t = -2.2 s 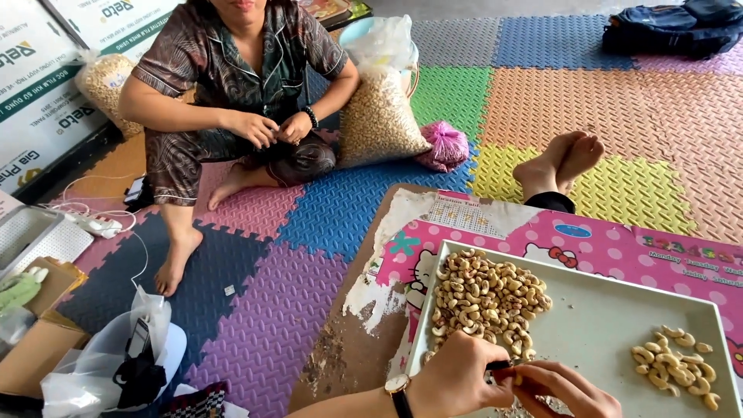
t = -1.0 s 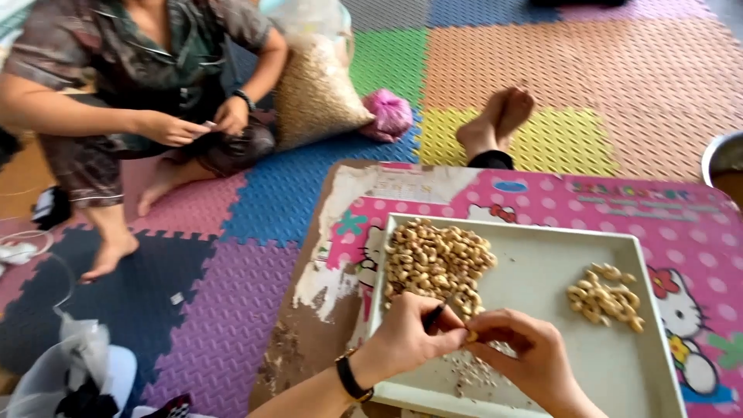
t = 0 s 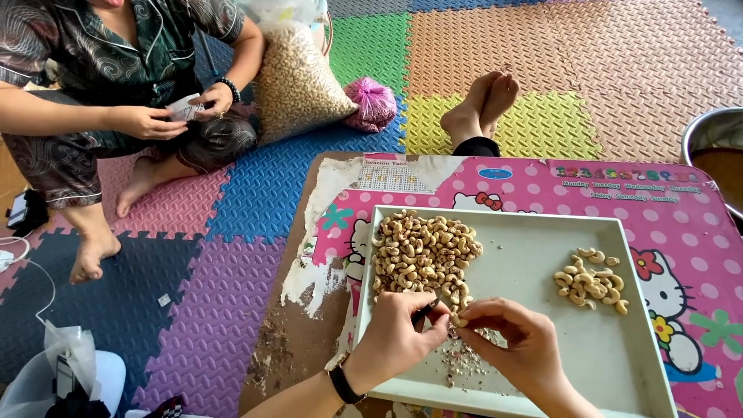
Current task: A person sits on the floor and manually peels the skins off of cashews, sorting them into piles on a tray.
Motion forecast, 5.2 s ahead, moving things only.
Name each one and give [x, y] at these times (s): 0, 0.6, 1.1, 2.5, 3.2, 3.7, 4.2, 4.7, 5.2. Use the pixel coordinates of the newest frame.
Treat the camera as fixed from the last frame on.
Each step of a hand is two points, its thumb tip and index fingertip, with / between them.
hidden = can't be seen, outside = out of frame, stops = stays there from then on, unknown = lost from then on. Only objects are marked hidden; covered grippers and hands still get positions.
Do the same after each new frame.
small black-handled peeling knife: [423, 311] [416, 324] [415, 322] [417, 324] [397, 292] [392, 291] [412, 332] [406, 332] [432, 325]
cashew nut: [457, 320] [475, 305] [477, 309] [480, 313] [584, 256] hidden hidden hidden hidden
cashew nut: hidden hidden hidden hidden hidden hidden [451, 326] [460, 318] [466, 323]
left hand: [445, 325]/[450, 320] [448, 322]/[467, 289] [446, 324]/[468, 290] [454, 325]/[473, 297] [419, 292]/[417, 291] [409, 290]/[403, 293] [450, 339]/[444, 329] [439, 326]/[448, 313] [458, 331]/[460, 283]
right hand: [465, 338]/[466, 319] [482, 321]/[485, 304] [481, 324]/[484, 305] [492, 314]/[477, 300] [580, 270]/[580, 259] [505, 302]/[495, 289] [463, 333]/[456, 321] [477, 317]/[461, 312] [479, 322]/[464, 313]

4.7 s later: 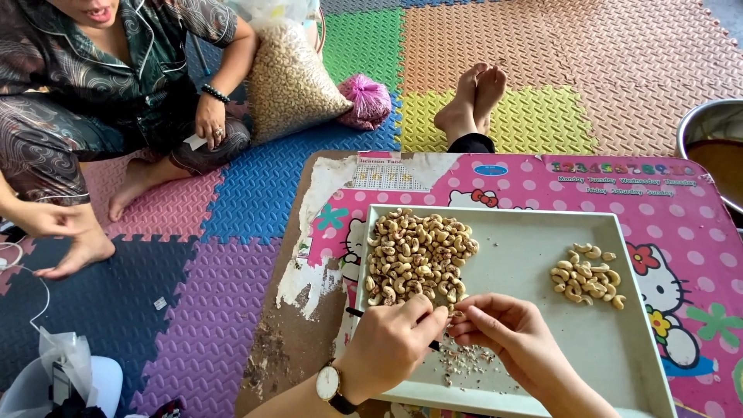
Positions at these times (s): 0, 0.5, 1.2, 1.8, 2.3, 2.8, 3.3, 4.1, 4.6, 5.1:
small black-handled peeling knife: [401, 331] [427, 324] [411, 323] [413, 325] [410, 322] [409, 321] [409, 320] [411, 323] [416, 332] [413, 323]
cashew nut: [455, 316] [462, 320] [464, 310] [473, 311] [471, 313] [469, 313] [466, 315] [467, 316] [474, 313] [476, 316]
left hand: [434, 324]/[443, 311] [452, 330]/[455, 281] [445, 324]/[463, 293] [448, 332]/[473, 305] [449, 328]/[472, 300] [445, 327]/[468, 300] [441, 326]/[468, 303] [442, 328]/[470, 306] [448, 332]/[470, 313] [449, 334]/[473, 310]
right hand: [472, 315]/[457, 309] [474, 319]/[460, 310] [483, 313]/[464, 301] [484, 307]/[473, 304] [482, 311]/[472, 311] [482, 314]/[475, 315] [480, 314]/[474, 316] [480, 316]/[474, 316] [483, 320]/[481, 308] [486, 318]/[478, 307]

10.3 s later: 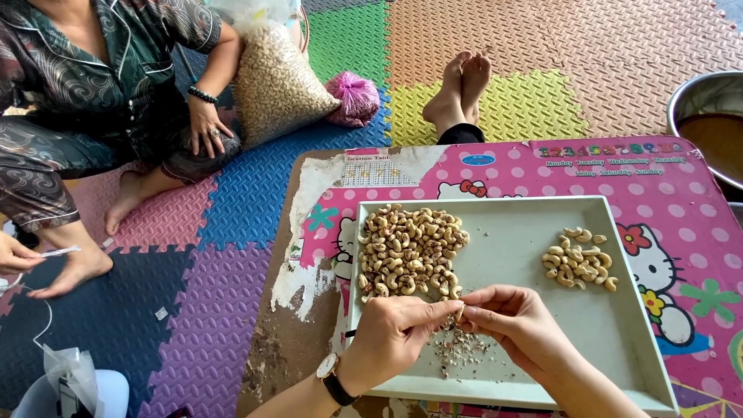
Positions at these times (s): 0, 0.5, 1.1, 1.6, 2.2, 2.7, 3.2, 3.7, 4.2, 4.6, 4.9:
left hand: [439, 323]/[461, 304] [441, 319]/[443, 306] [436, 325]/[461, 303] stops

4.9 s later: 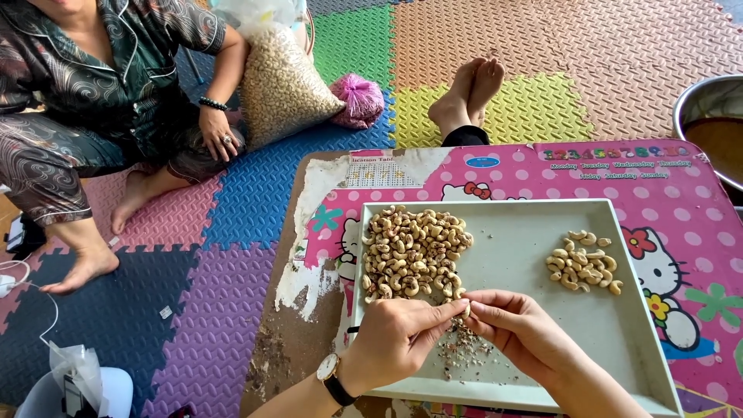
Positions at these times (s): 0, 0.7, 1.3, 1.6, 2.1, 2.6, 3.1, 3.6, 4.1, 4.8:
cashew nut: [466, 310] [465, 308] [464, 308] [463, 306] [460, 304] [457, 308] [459, 318] [456, 331] [446, 309] [465, 293]
left hand: [445, 325]/[467, 304] [439, 326]/[468, 303] [438, 327]/[466, 305] [438, 326]/[464, 306] [437, 320]/[461, 300] [431, 319]/[452, 294] [435, 314]/[428, 305] [442, 329]/[444, 330] [441, 320]/[435, 314] [428, 308]/[440, 284]
right hand: [481, 308]/[466, 299] [481, 307]/[467, 299] [480, 306]/[467, 298] [479, 305]/[465, 298] [477, 303]/[461, 296] [471, 314]/[460, 294] [474, 319]/[463, 307] [471, 325]/[465, 319] [462, 324]/[455, 300] [484, 303]/[474, 297]

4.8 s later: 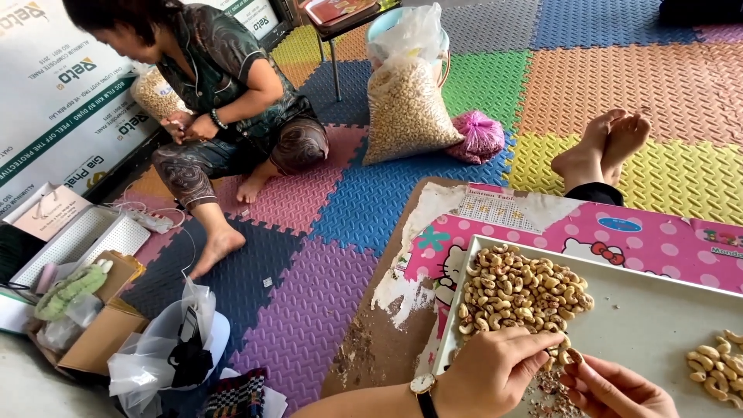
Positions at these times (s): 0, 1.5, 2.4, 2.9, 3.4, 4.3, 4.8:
small black-handled peeling knife: [502, 354] [511, 358] [510, 365] stops
cashew nut: [569, 358] [572, 374] [571, 381] [573, 383] [574, 380] stops
left hand: [542, 358]/[562, 338] [554, 382]/[582, 360] [545, 388]/[587, 374] [541, 387]/[589, 374] [557, 386]/[591, 373] [546, 384]/[591, 377] [551, 382]/[590, 373]
right hand: [592, 377]/[580, 365] [578, 396]/[569, 362] stops

